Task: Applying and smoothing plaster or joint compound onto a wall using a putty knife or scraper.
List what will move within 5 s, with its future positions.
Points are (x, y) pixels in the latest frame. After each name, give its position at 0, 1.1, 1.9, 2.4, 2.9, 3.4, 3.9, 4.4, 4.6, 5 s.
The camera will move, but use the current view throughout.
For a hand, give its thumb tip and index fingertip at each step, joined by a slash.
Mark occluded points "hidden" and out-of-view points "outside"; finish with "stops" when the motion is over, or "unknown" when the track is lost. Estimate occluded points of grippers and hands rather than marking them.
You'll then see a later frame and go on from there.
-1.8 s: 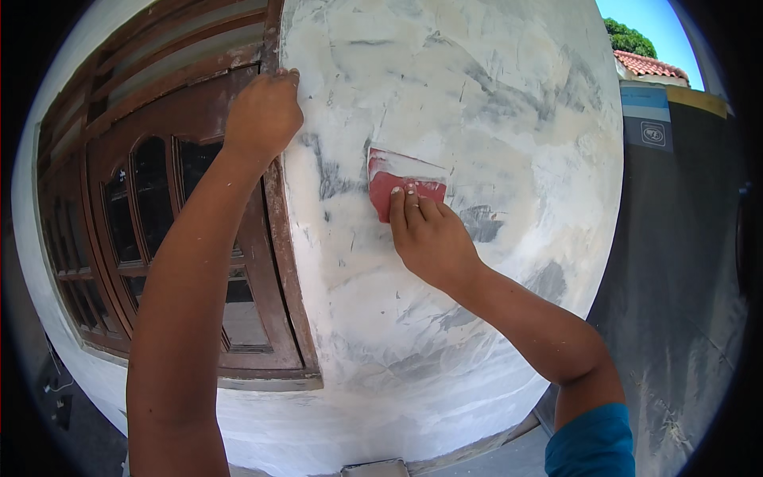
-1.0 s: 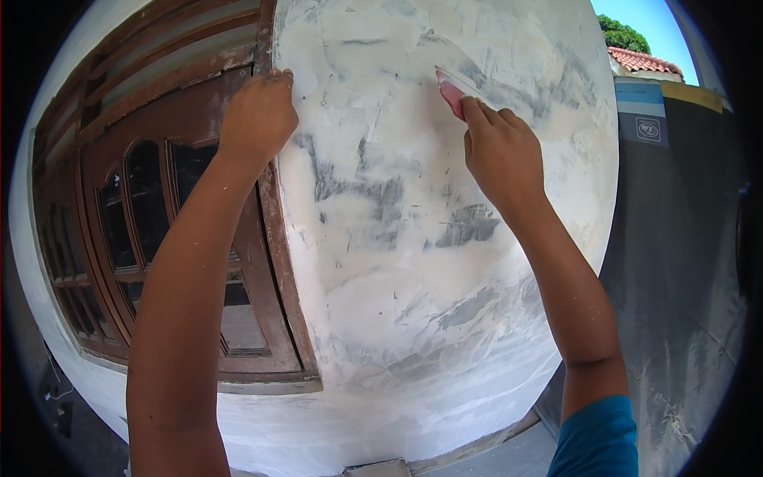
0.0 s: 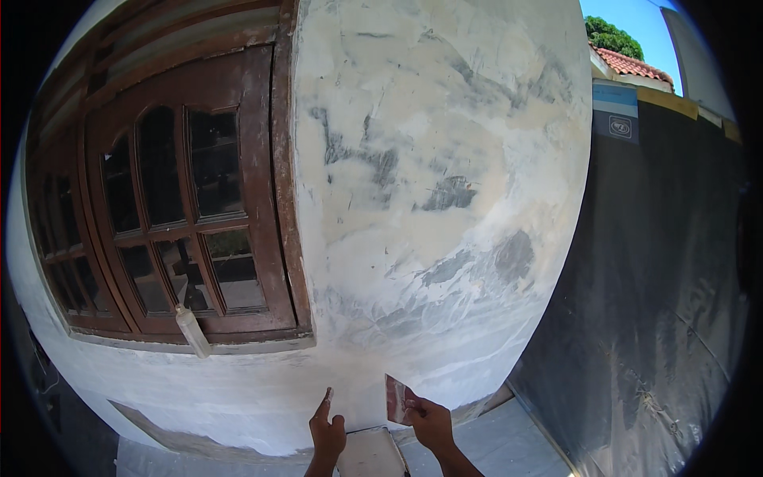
red plastic putty scraper: (401, 401) outside outside (381, 475) outside outside (371, 471) stops
left hand: (335, 419)/(329, 391) outside outside outside outside outside outside stops
right hand: (409, 411)/(410, 403) (412, 473)/(407, 471) outside (387, 472)/(388, 473) outside (374, 476)/(372, 476) (380, 472)/(378, 468) stops

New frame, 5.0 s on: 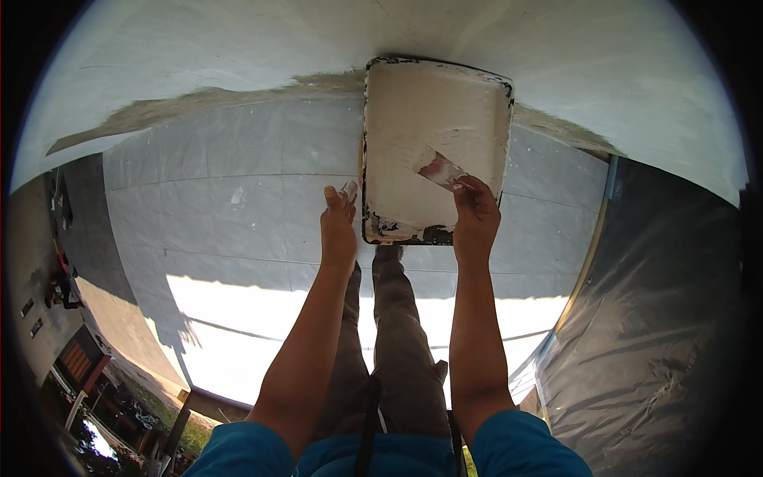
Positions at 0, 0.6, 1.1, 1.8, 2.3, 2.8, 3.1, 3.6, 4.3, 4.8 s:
red plastic putty scraper: (442, 171) (448, 182) (479, 181) (731, 186) hidden hidden hidden hidden hidden hidden
right hand: (457, 187)/(458, 177) (463, 191)/(462, 177) (492, 203)/(496, 187) (719, 242)/(730, 219) unknown

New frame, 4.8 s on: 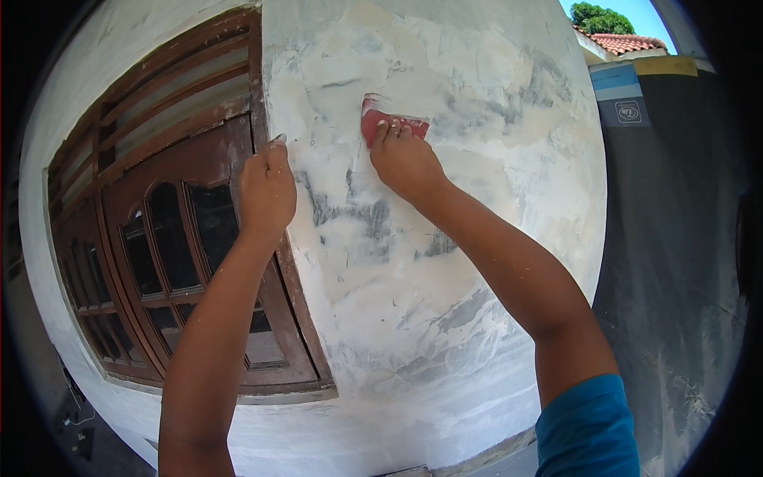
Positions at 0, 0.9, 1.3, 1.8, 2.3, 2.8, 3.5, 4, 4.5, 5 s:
red plastic putty scraper: (389, 120) (395, 47) (396, 128) (398, 117) (425, 106) (428, 43) (388, 62) (382, 98) (353, 155) (380, 183)
left hand: (276, 142)/(284, 162) (275, 135)/(282, 154) (260, 140)/(267, 160) (280, 132)/(287, 152) (289, 124)/(293, 137) (297, 123)/(298, 138) (287, 127)/(289, 139) (277, 129)/(281, 142) (255, 110)/(262, 129) (266, 132)/(273, 147)
right hand: (395, 148)/(392, 122) (426, 62)/(406, 51) (427, 134)/(406, 121) (404, 134)/(397, 120) (436, 128)/(430, 113) (448, 69)/(443, 62) (413, 89)/(407, 79) (395, 124)/(393, 108) (382, 167)/(382, 169) (394, 199)/(391, 175)

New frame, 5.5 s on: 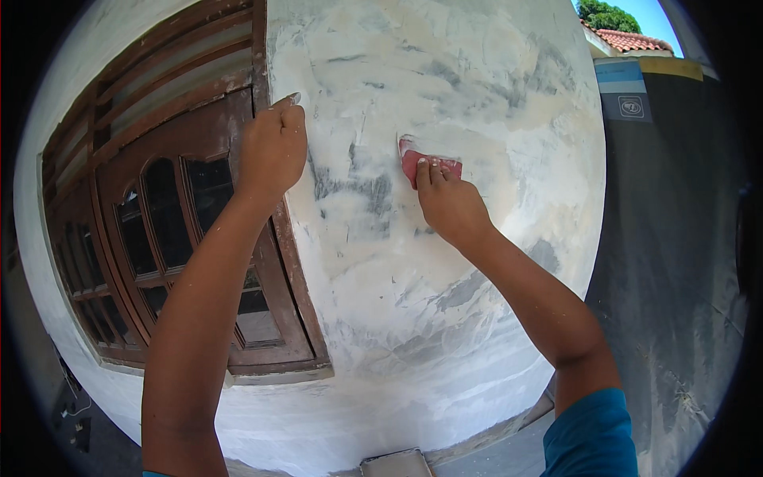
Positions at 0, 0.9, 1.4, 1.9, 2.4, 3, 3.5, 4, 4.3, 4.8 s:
red plastic putty scraper: (426, 162) (410, 13) (359, 76) (373, 201) (373, 143) (370, 221) (385, 165) (400, 94) (361, 156) (354, 149)
left hand: (290, 107)/(293, 120) (302, 105)/(302, 114) (293, 143)/(296, 116) (292, 146)/(296, 117) (285, 146)/(298, 115) (291, 143)/(300, 116) stops
right hand: (433, 185)/(429, 161) (427, 29)/(434, 36) (386, 103)/(391, 104) (394, 220)/(381, 195) (380, 168)/(374, 143) (376, 247)/(370, 222) (396, 150)/(399, 138) (416, 90)/(421, 77) (374, 181)/(368, 158) (373, 175)/(357, 150)

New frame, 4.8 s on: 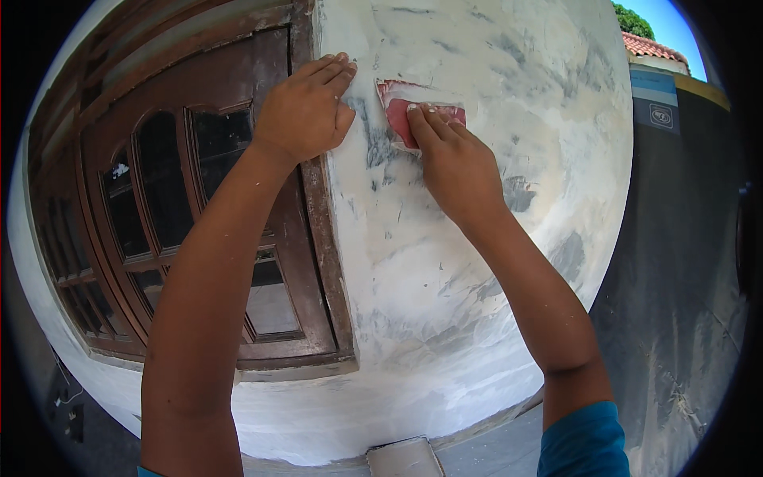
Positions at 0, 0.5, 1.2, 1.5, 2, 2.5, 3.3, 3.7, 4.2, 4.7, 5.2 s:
red plastic putty scraper: (416, 113) (433, 108) (435, 402) (436, 436) outside outside outside outside outside stops
left hand: (336, 100)/(349, 67) (338, 98)/(346, 67) (328, 307)/(323, 268) (346, 462)/(344, 452) outside outside outside outside stops
right hand: (435, 146)/(420, 115) (459, 148)/(448, 120) (447, 416)/(443, 403) (449, 443)/(444, 435) outside outside outside outside/(423, 476) outside/(431, 475) stops

